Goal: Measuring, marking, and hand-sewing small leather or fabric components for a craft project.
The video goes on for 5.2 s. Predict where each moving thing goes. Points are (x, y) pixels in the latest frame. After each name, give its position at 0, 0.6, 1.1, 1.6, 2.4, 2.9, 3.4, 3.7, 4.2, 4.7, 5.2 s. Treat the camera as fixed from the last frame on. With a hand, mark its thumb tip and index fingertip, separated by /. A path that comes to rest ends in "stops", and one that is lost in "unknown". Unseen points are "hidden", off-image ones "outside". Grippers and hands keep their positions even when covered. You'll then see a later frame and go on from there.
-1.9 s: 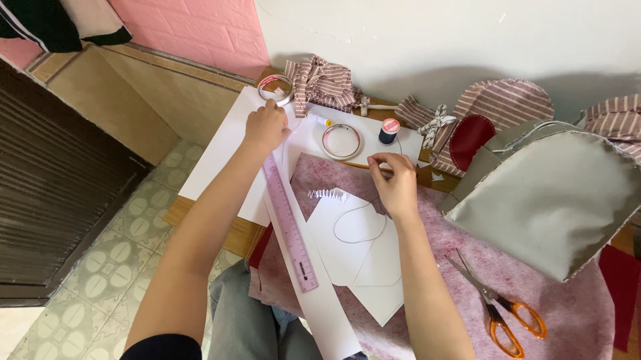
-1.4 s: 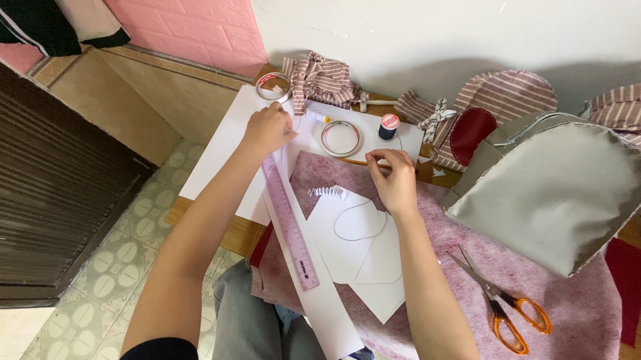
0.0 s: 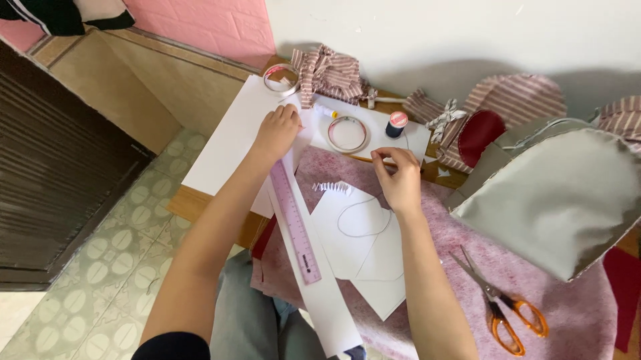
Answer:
accordion-folded white paper strip: (332, 187) (332, 187) (332, 187) (332, 187) (332, 187) (332, 187) (332, 187) (332, 187) (331, 190) (318, 175) (316, 167)
sewing needle with white thread: (302, 126) (328, 113) (364, 143) (392, 142) (404, 138) (409, 142) (412, 141) (407, 139) (384, 140) (358, 155) (339, 161)
left hand: (299, 128)/(294, 125) (334, 108)/(330, 102) (368, 147)/(363, 142) (356, 143)/(355, 136) (306, 91)/(308, 94) (257, 57)/(249, 57) unknown
right hand: (374, 153)/(374, 154) (369, 150)/(368, 148) (367, 152)/(366, 148) (401, 141)/(397, 144) (414, 138)/(409, 145) (416, 140)/(416, 145) (419, 139)/(413, 141) (416, 138)/(410, 140) (392, 144)/(389, 139) (368, 156)/(364, 151) (349, 166)/(347, 163)

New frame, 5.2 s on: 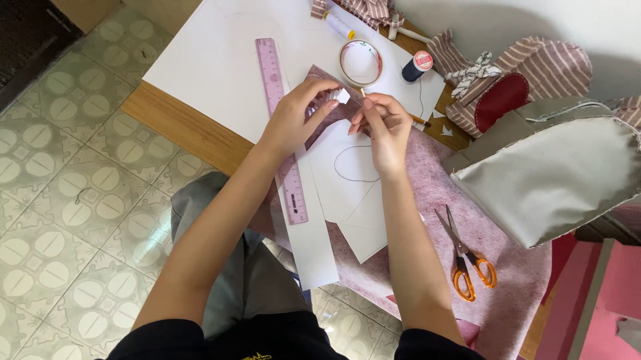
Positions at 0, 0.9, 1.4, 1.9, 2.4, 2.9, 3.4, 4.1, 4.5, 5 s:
accordion-folded white paper strip: (335, 96) (332, 98) (332, 99) (334, 103) (320, 86) (320, 85) (328, 91) (321, 98) (318, 98) (327, 96)
sewing needle with white thread: (363, 94) (351, 103) (347, 104) (345, 105) (347, 101) (350, 102) (356, 99) (351, 100) (345, 101) (342, 105)
left hand: (336, 103)/(340, 86) (337, 106)/(340, 91) (337, 107)/(342, 90) (336, 112)/(342, 92) (319, 87)/(307, 63) (318, 84)/(310, 69) (327, 96)/(332, 78) (335, 105)/(336, 81) (332, 102)/(334, 81) (322, 100)/(326, 81)
right hand: (366, 102)/(364, 98) (352, 109)/(355, 102) (349, 110)/(351, 103) (348, 109)/(349, 103) (352, 106)/(351, 103) (354, 106)/(351, 103) (360, 102)/(357, 101) (357, 102)/(355, 101) (349, 105)/(348, 103) (346, 110)/(348, 108)

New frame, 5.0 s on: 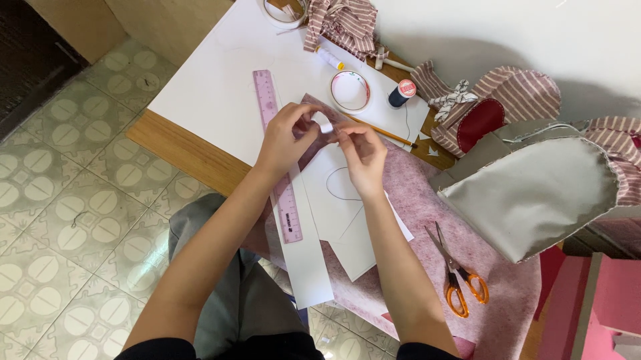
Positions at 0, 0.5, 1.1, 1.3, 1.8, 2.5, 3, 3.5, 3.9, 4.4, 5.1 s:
accordion-folded white paper strip: (322, 122) (326, 123) (322, 128) (319, 125) (315, 125) (308, 122) (319, 122) stops
left hand: (317, 126)/(321, 109) (322, 129)/(323, 111) (325, 136)/(335, 116) (324, 130)/(332, 112) (317, 126)/(323, 118) (308, 125)/(316, 128) (326, 128)/(330, 112) (325, 129)/(325, 116) stops

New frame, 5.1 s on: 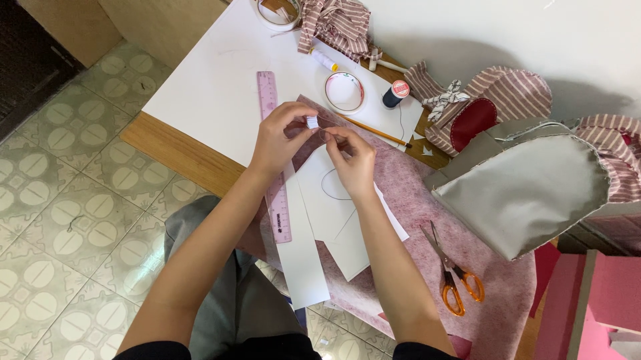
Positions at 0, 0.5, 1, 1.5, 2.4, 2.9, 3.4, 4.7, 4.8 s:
accordion-folded white paper strip: (311, 122) (317, 129) (320, 126) (325, 139) stops
sewing needle with white thread: (322, 129) (322, 133) (331, 125) (334, 129) (329, 135) (337, 132) stops
left hand: (317, 128)/(317, 114) (318, 133)/(324, 121) (324, 130)/(327, 115) (326, 135)/(325, 130) stops
right hand: (329, 137)/(327, 129) (323, 137)/(323, 131) (335, 127)/(332, 119) (335, 126)/(338, 120) (331, 128)/(327, 128) (346, 124)/(342, 128) (347, 124)/(343, 129) (343, 126)/(340, 132) (343, 125)/(341, 133)

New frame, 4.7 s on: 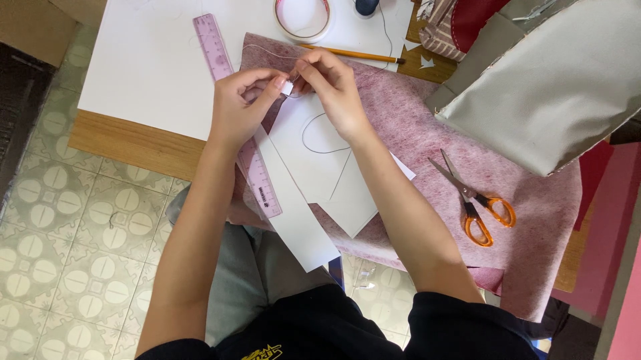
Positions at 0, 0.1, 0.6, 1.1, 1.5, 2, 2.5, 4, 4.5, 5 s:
accordion-folded white paper strip: (286, 88) (287, 88) (290, 121) (284, 120) (276, 123) (273, 101) (275, 83) (270, 72) (298, 77) hidden
sewing needle with white thread: (295, 78) (296, 79) (303, 66) (342, 43) (344, 39) (329, 39) (309, 55) hidden hidden hidden
left hand: (283, 81)/(286, 78) (284, 81)/(286, 79) (291, 90)/(292, 80) (307, 117)/(297, 93) (293, 94)/(292, 90) (279, 82)/(281, 78) (282, 79)/(282, 65) (269, 90)/(268, 92) (300, 66)/(305, 62) (286, 74)/(293, 71)
right hand: (299, 63)/(298, 73) (300, 62)/(300, 74) (309, 56)/(308, 64) (353, 33)/(353, 38) (361, 32)/(360, 37) (344, 37)/(341, 38) (319, 55)/(315, 50) (315, 78)/(323, 66) (353, 69)/(361, 87) unknown

